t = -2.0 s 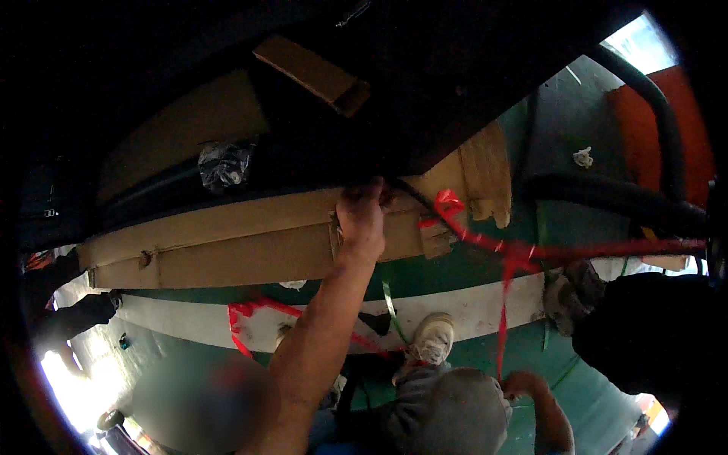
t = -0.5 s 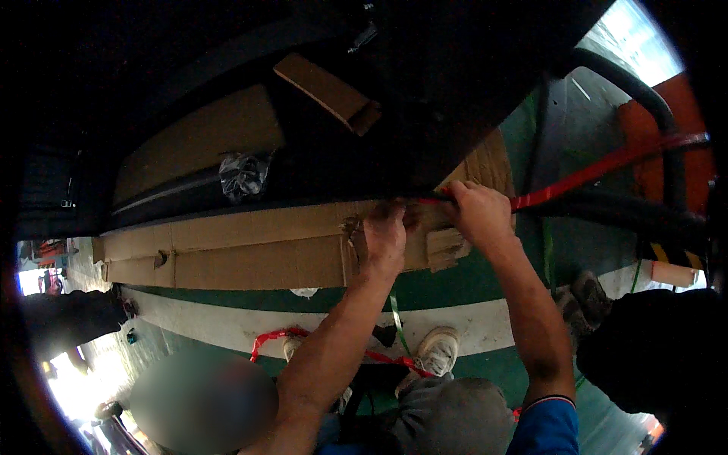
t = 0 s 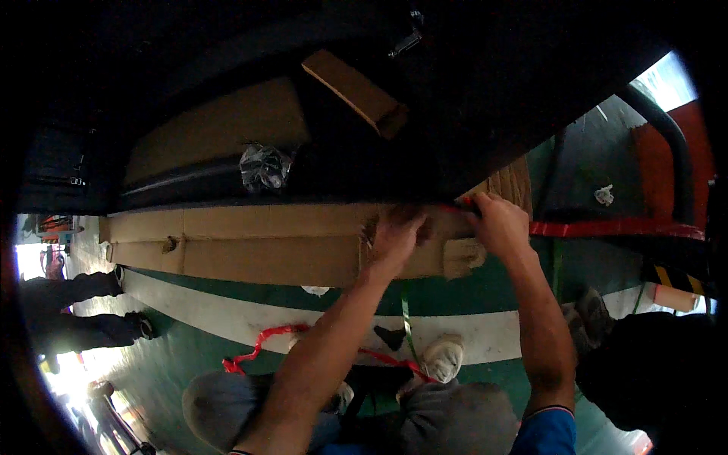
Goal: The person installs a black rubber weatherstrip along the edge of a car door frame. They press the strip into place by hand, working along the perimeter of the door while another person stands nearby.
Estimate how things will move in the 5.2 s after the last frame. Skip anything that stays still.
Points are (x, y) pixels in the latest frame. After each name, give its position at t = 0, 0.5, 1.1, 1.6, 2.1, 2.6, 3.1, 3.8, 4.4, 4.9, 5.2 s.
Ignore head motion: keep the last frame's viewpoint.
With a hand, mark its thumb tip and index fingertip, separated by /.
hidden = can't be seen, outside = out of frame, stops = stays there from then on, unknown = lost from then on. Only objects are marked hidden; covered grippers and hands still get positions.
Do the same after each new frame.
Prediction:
black rubber weatherstrip: (546, 230) (553, 229) (585, 223) (588, 193) (579, 220) (570, 204) (571, 217) (550, 210) (574, 218) (558, 231) (554, 235)
red backing tape: (540, 229) (544, 228) (504, 219) (501, 206) (501, 216) (496, 208) (470, 200) (538, 196) (516, 199) (514, 203) (511, 202)
left hand: (418, 214)/(419, 213) (413, 225)/(410, 219) (484, 254)/(483, 227) (504, 264)/(508, 241) (466, 266)/(463, 262) (456, 295)/(445, 285) (439, 206)/(447, 205) (433, 199)/(436, 196) (431, 199)/(437, 197) (430, 202)/(438, 204) (437, 206)/(441, 203)
right hand: (468, 215)/(478, 205) (469, 213)/(478, 201) (544, 230)/(542, 178) (530, 253)/(540, 196) (559, 254)/(565, 216) (528, 238)/(527, 216) (477, 197)/(475, 190) (565, 197)/(561, 177) (519, 231)/(526, 184) (517, 243)/(517, 221) (513, 242)/(515, 219)

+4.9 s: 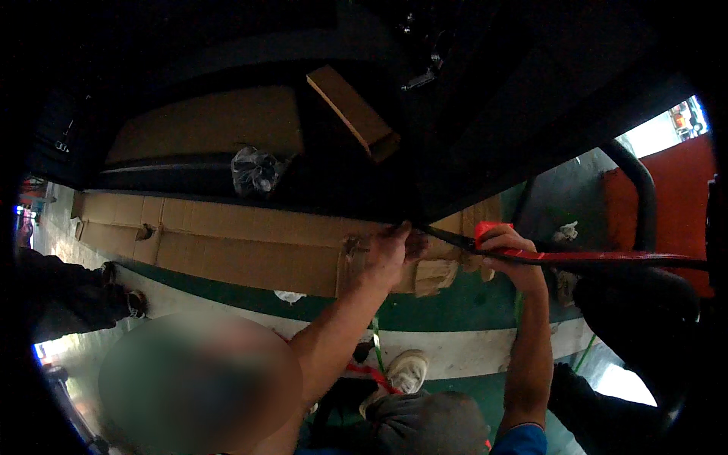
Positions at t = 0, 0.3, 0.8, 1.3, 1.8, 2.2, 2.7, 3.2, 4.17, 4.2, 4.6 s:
black rubber weatherstrip: (523, 258) (520, 261) (517, 277) (512, 267) (511, 267) (508, 259) (509, 266) (511, 259) (513, 242) (513, 240) (509, 225)
red backing tape: (487, 231) (484, 230) (473, 234) (458, 224) (449, 220) (442, 229) (439, 229) stops
left hand: (408, 224)/(415, 226) (414, 228)/(418, 225) (417, 226)/(419, 225) (428, 249)/(427, 233) (434, 245)/(430, 238) (429, 236)/(425, 235) (428, 230)/(420, 235) (427, 230)/(420, 235) (425, 229)/(422, 242) (425, 229)/(422, 241) (425, 227)/(421, 234)
right hand: (486, 266)/(487, 247) (483, 264)/(486, 245) (472, 267)/(474, 249) (463, 252)/(466, 234) (456, 239)/(461, 224) (455, 238)/(461, 222) (449, 240)/(454, 224) (447, 238)/(452, 223) (446, 231)/(459, 215) (447, 230)/(460, 214) (455, 226)/(468, 211)

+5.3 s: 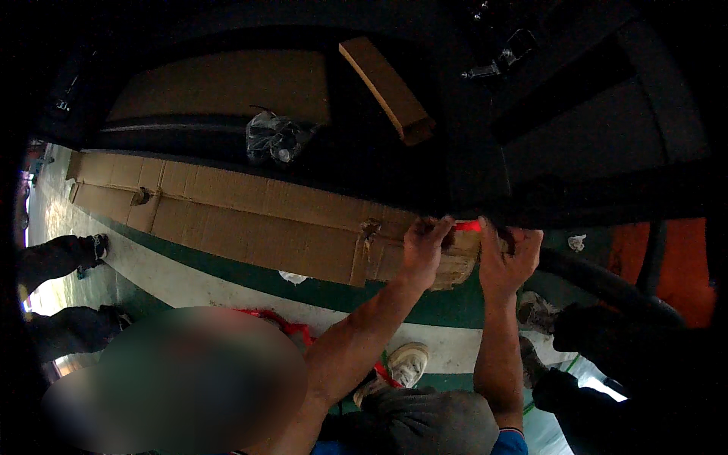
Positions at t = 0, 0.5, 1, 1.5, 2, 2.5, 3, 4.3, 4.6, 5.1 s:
black rubber weatherstrip: (529, 221) (529, 217) (526, 216) (529, 214) (532, 210) (528, 207) (526, 202) (569, 203) (586, 206) (586, 193)
red backing tape: (468, 225) (470, 224) (479, 223) (481, 222) (476, 221) (471, 220) (465, 219) (585, 228) hidden (535, 222)
left hand: (448, 218)/(444, 224) (446, 218)/(445, 225) (445, 220)/(444, 223) (446, 221)/(446, 226) (444, 220)/(444, 225) (440, 227)/(438, 225) (439, 221)/(432, 206) (460, 218)/(453, 195) (461, 220)/(452, 198) (457, 214)/(451, 188)
right hand: (484, 221)/(511, 213) (472, 228)/(502, 206) (460, 220)/(477, 194) (462, 220)/(476, 199) (456, 213)/(474, 202) (453, 217)/(466, 207) (452, 227)/(461, 197) (622, 212)/(621, 196) unknown

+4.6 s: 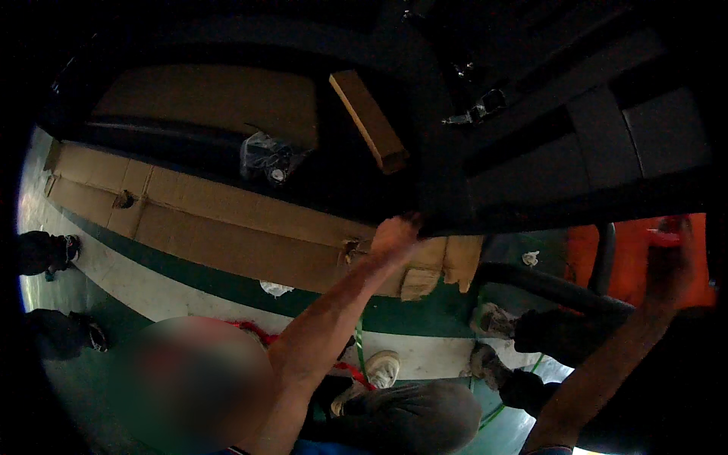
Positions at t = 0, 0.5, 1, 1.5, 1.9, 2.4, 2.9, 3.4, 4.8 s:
black rubber weatherstrip: (535, 224) (534, 214) (524, 219) (518, 215) (516, 214) (505, 201) (514, 185) (548, 135) (604, 172)
red backing tape: (665, 237) (497, 234) stops
left hand: (427, 239)/(418, 220) (424, 234)/(419, 212) (424, 237)/(412, 221) (427, 240)/(417, 221) (439, 237)/(423, 220) (440, 227)/(430, 212) (425, 226)/(423, 203) (645, 221)/(659, 129) (586, 191)/(630, 133)
right hand: (665, 231)/(667, 210) (590, 235)/(617, 213) (565, 225)/(590, 202) (564, 219)/(593, 203) (565, 214)/(593, 207) (540, 226)/(578, 203) (466, 232)/(493, 199) stops

